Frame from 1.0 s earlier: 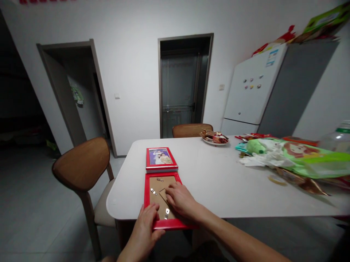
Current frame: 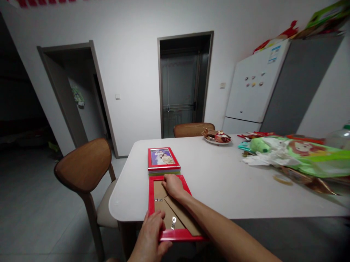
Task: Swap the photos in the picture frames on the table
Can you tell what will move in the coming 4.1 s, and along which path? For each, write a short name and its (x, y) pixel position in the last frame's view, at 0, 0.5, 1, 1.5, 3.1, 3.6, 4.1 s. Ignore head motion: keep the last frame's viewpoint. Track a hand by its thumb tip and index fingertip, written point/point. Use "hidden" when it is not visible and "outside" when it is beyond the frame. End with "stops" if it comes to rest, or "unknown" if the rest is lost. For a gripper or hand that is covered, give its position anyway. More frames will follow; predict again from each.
red picture frame: (172, 206) (173, 206) (174, 204) (171, 203) (168, 196) (178, 195) (200, 200)
left hand: (165, 243)/(165, 214) (162, 244)/(164, 215) (165, 238)/(166, 214) (164, 237)/(167, 213) (177, 215)/(186, 196) (164, 192)/(148, 178) (186, 214)/(171, 196)
right hand: (165, 181)/(165, 182) (181, 188)/(179, 189) (185, 195)/(183, 197) (184, 195)/(181, 197) unknown

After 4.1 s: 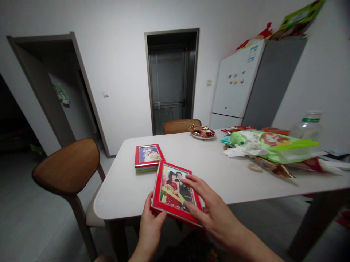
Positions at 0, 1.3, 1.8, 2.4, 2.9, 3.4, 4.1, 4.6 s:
red picture frame: (177, 192) (192, 174) stops
red picture frame: (149, 155) (147, 154) (146, 174) (150, 197) stops
purple wedding photo: (149, 154) (147, 154) (148, 172) hidden hidden hidden hidden hidden
right hand: (189, 204)/(185, 187) (151, 168)/(149, 161) (149, 178)/(148, 167) (167, 194)/(165, 178) (169, 191)/(165, 187) (162, 191)/(159, 188) (141, 193)/(142, 194) (145, 183)/(146, 182)

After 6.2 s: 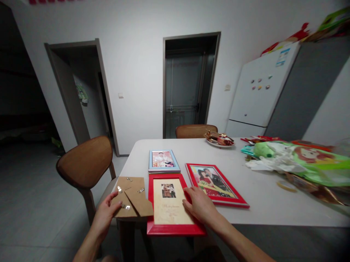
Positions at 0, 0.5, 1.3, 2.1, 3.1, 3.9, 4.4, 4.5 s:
brown backing board with stand: (132, 196) (125, 195) (125, 195) (125, 195) (125, 195) (125, 195) (132, 199) (132, 198)
purple wedding photo: (171, 201) (174, 203) (144, 192) (150, 198) (173, 194) (172, 197) stops
left hand: (123, 200)/(120, 192) (151, 212)/(151, 197) (135, 203)/(128, 190) (144, 223)/(149, 206) (154, 202)/(149, 190) (165, 223)/(170, 210) (123, 222)/(121, 201) (122, 220)/(121, 201)
right hand: (186, 199)/(184, 193) (189, 191)/(187, 175) (190, 191)/(186, 179) (174, 196)/(172, 185) (184, 189)/(177, 181) (179, 185)/(181, 185) (157, 196)/(155, 191) (147, 202)/(148, 195)

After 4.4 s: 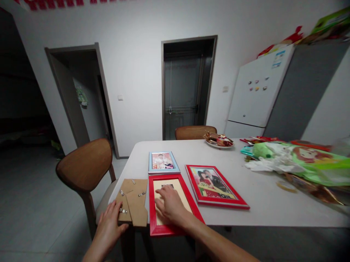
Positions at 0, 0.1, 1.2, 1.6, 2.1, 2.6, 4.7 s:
red picture frame: (172, 202) (173, 204) (172, 203) (172, 203) (172, 204) (172, 203) (199, 182)
brown backing board with stand: (132, 202) (132, 201) (174, 202) (173, 201) (172, 202) (172, 202) hidden
purple wedding photo: (172, 200) (173, 201) hidden hidden hidden hidden (199, 181)
left hand: (123, 226)/(121, 204) (121, 224)/(121, 204) (164, 223)/(168, 218) (173, 238)/(169, 216) (173, 237)/(166, 211) (172, 237)/(167, 213) (187, 189)/(172, 175)
right hand: (156, 198)/(155, 193) (147, 205)/(148, 197) (186, 216)/(177, 207) (183, 198)/(180, 195) (179, 204)/(177, 203) (172, 214)/(166, 214) (206, 181)/(202, 174)

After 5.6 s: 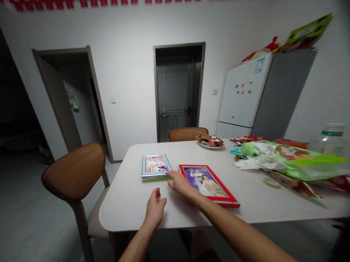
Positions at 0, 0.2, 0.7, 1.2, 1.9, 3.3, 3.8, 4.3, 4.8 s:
light blue picture frame: (156, 165) (157, 165) (151, 184) (160, 205) (160, 214) (157, 211) stops
brown backing board with stand: hidden hidden hidden (158, 204) (157, 213) (156, 208) stops
pink wedding photo: (156, 164) (157, 163) (152, 182) hidden hidden hidden hidden hidden hidden
left hand: (166, 198)/(161, 188) (160, 196)/(155, 189) (147, 188)/(147, 185) (170, 235)/(179, 212) (161, 258)/(162, 237) (153, 251)/(153, 238) (153, 248)/(153, 239) (153, 249)/(154, 236) (155, 247)/(155, 233)
right hand: (169, 180)/(166, 174) (159, 181)/(156, 173) (150, 202)/(148, 195) (174, 195)/(169, 188) (176, 207)/(172, 204) (145, 210)/(143, 210) (145, 208)/(144, 207) (154, 190)/(156, 190) (155, 195)/(153, 188)

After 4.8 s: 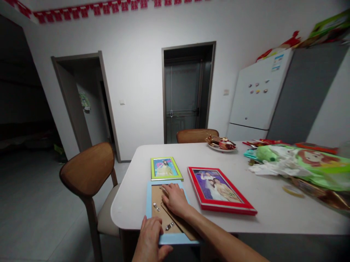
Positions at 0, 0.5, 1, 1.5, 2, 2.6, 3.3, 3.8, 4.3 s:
light blue picture frame: (171, 211) (179, 218) (173, 208) (171, 208) (177, 201) (172, 209) (175, 214) stops
brown backing board with stand: (170, 209) (168, 199) (133, 202) (133, 207) (122, 207) stops
pink wedding photo: hidden hidden (171, 206) (170, 206) (168, 192) (147, 207) (151, 203) (167, 197) (175, 205)
left hand: (166, 247)/(166, 233) (162, 222)/(157, 203) (125, 205)/(122, 195) (124, 211)/(122, 198) (175, 214)/(176, 192) (133, 215)/(130, 209) (145, 223)/(153, 207) (154, 207)/(152, 197) (167, 249)/(172, 220)
right hand: (165, 195)/(163, 188) (169, 202)/(167, 194) (183, 200)/(181, 191) (187, 201)/(184, 186) (182, 189)/(183, 172) (187, 203)/(183, 199) (169, 201)/(165, 189) (177, 190)/(172, 181) (183, 191)/(176, 186)

